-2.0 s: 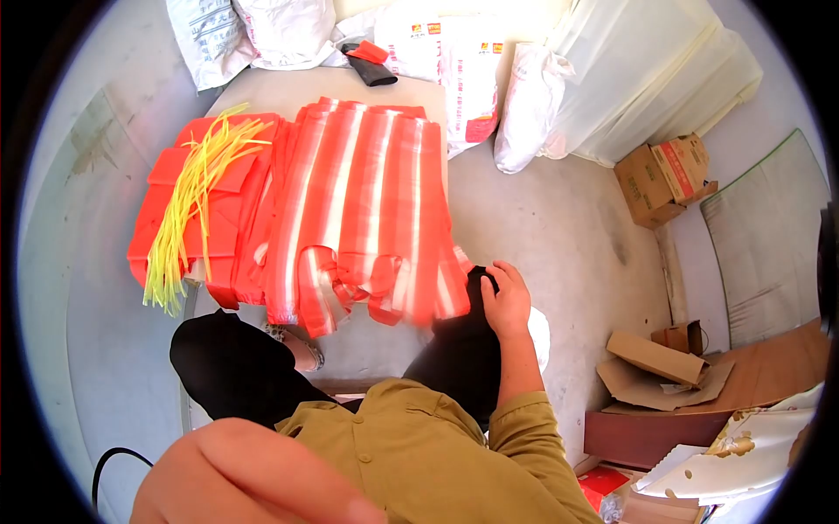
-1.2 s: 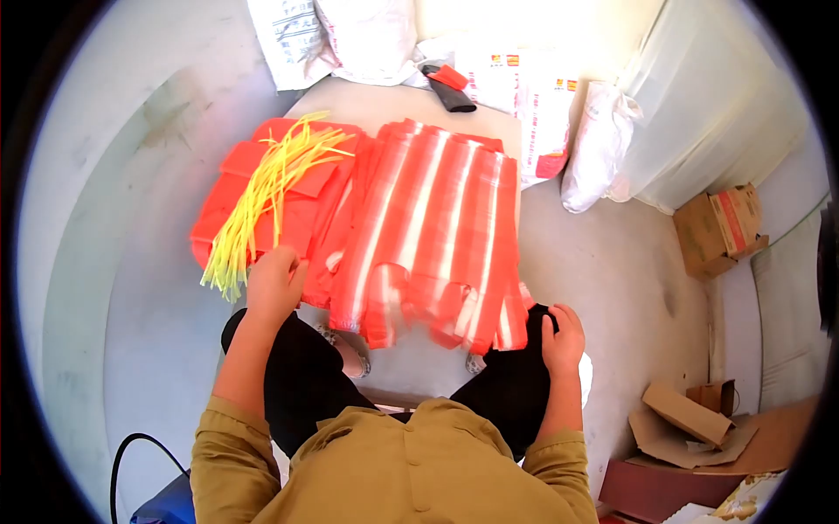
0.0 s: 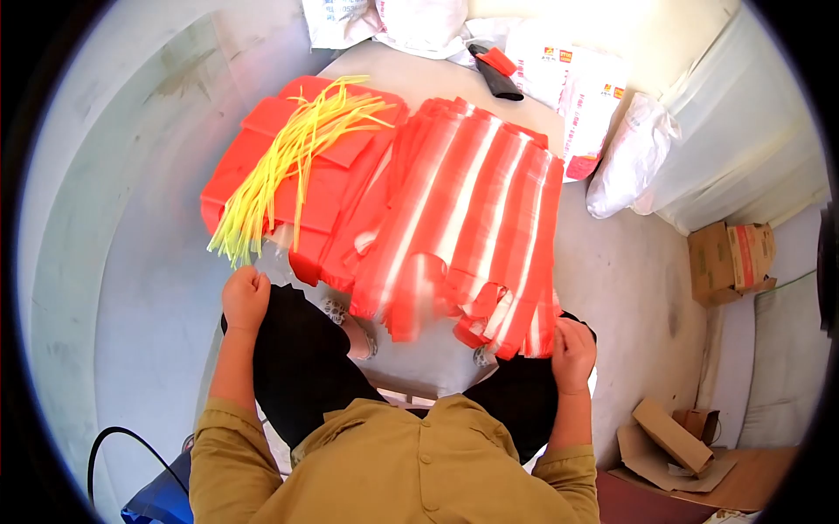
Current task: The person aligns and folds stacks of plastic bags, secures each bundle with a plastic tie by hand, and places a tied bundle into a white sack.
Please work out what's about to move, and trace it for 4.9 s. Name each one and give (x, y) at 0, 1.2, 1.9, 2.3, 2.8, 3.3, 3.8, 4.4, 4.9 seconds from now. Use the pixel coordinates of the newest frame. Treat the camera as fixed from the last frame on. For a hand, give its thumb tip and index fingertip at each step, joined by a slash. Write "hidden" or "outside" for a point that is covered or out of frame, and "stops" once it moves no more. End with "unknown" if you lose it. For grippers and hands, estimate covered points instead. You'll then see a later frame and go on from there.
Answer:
left hand: (262, 275)/(252, 287) (280, 271)/(268, 281) (384, 198)/(391, 195) (400, 188)/(400, 186) (398, 263)/(382, 221) (396, 267)/(389, 224) (463, 249)/(467, 224) (456, 277)/(465, 265) (462, 260)/(461, 257)
right hand: (557, 328)/(557, 323) (478, 271)/(471, 271) (493, 265)/(481, 265) (496, 265)/(485, 267) (488, 269)/(478, 268) (467, 301)/(464, 289) (466, 301)/(464, 291) (480, 281)/(481, 270) (550, 276)/(558, 261)

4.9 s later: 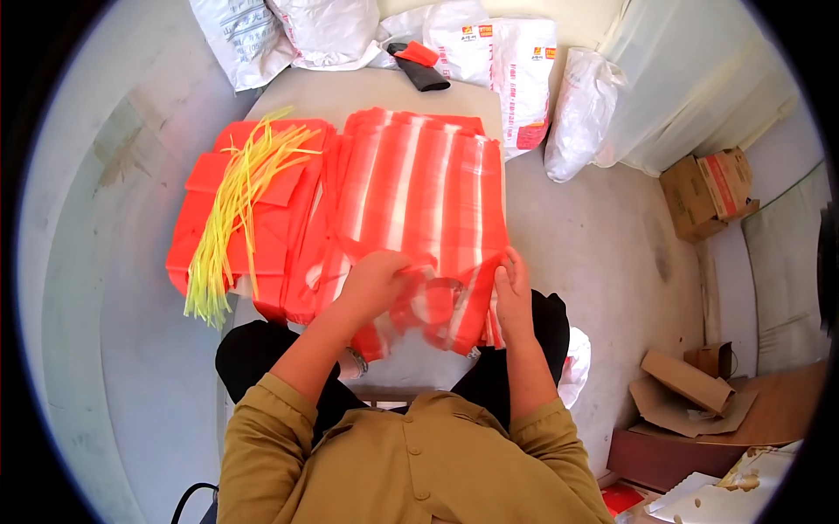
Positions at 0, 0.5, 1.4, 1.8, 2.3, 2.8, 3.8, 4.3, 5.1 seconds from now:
thin stack of red-and-white striped plastic bags: (419, 216) (423, 216) (427, 232) (425, 228) (424, 221) stops
left hand: (404, 274)/(404, 271) (407, 266)/(406, 264) (410, 312)/(420, 300) (414, 318)/(427, 303) (412, 318)/(425, 305) (416, 317)/(432, 302) (421, 283)/(417, 270) (405, 295)/(414, 270) (391, 285)/(404, 271)
right hand: (501, 266)/(509, 248) (510, 245)/(510, 233) (508, 326)/(511, 301) (476, 302)/(459, 285) (446, 283)/(440, 278) (435, 282)/(432, 267) (445, 308)/(437, 291) (444, 298)/(434, 277) (450, 289)/(435, 272)

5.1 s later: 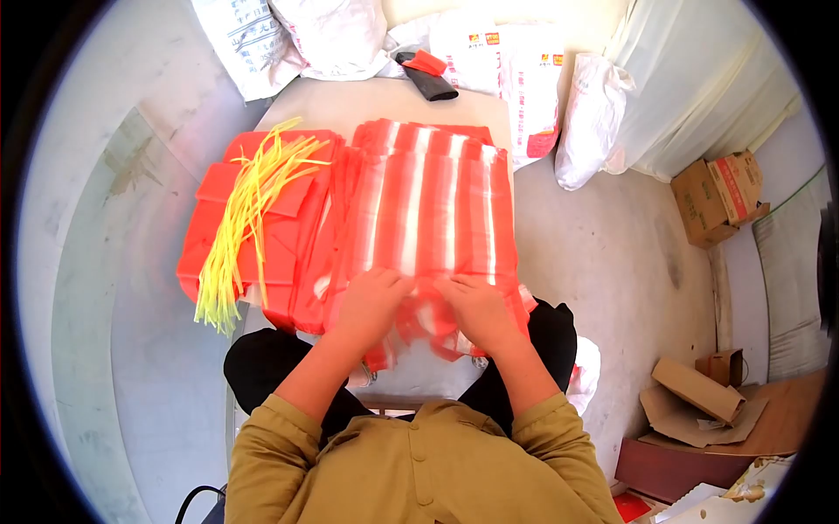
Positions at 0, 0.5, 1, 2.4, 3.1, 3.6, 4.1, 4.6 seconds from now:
thin stack of red-and-white striped plastic bags: (431, 229) (430, 254) (434, 251) (435, 254) (436, 271) (435, 265) (443, 266) (445, 266)
left hand: (397, 298)/(409, 284) (373, 305)/(365, 293) (368, 279)/(360, 278) (353, 299)/(369, 277) (359, 292)/(358, 281) (372, 253)/(363, 249) (363, 267)/(354, 242) (364, 271)/(359, 248)
right hand: (455, 301)/(440, 284) (459, 296)/(468, 299) (458, 277)/(462, 276) (490, 318)/(483, 296) (507, 313)/(500, 302) (499, 275)/(504, 267) (526, 277)/(527, 262) (526, 260)/(526, 249)

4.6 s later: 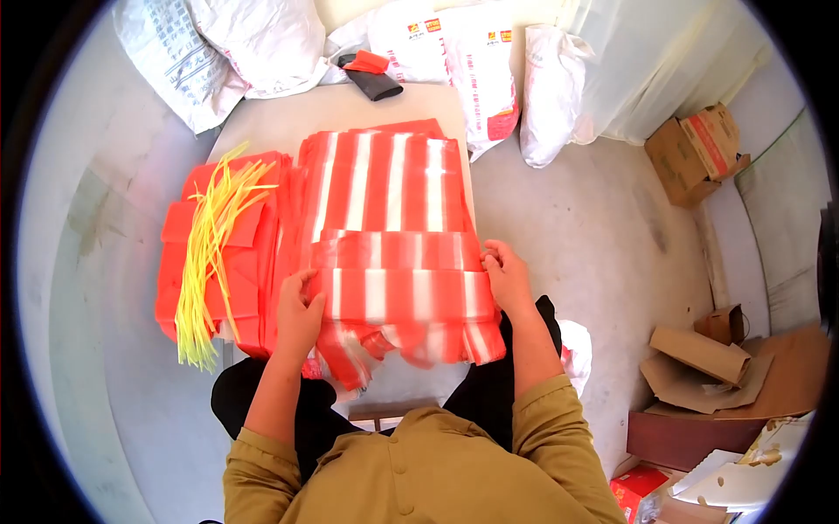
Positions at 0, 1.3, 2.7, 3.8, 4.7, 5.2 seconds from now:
left hand: (319, 295)/(311, 271) (323, 292)/(320, 274) (364, 326)/(369, 290) (345, 326)/(352, 307) (314, 281)/(302, 267) (332, 289)/(315, 256)
right hand: (488, 256)/(487, 243) (481, 256)/(485, 240) (432, 312)/(426, 284) (473, 309)/(460, 286) (474, 249)/(476, 240) (470, 254)/(471, 237)

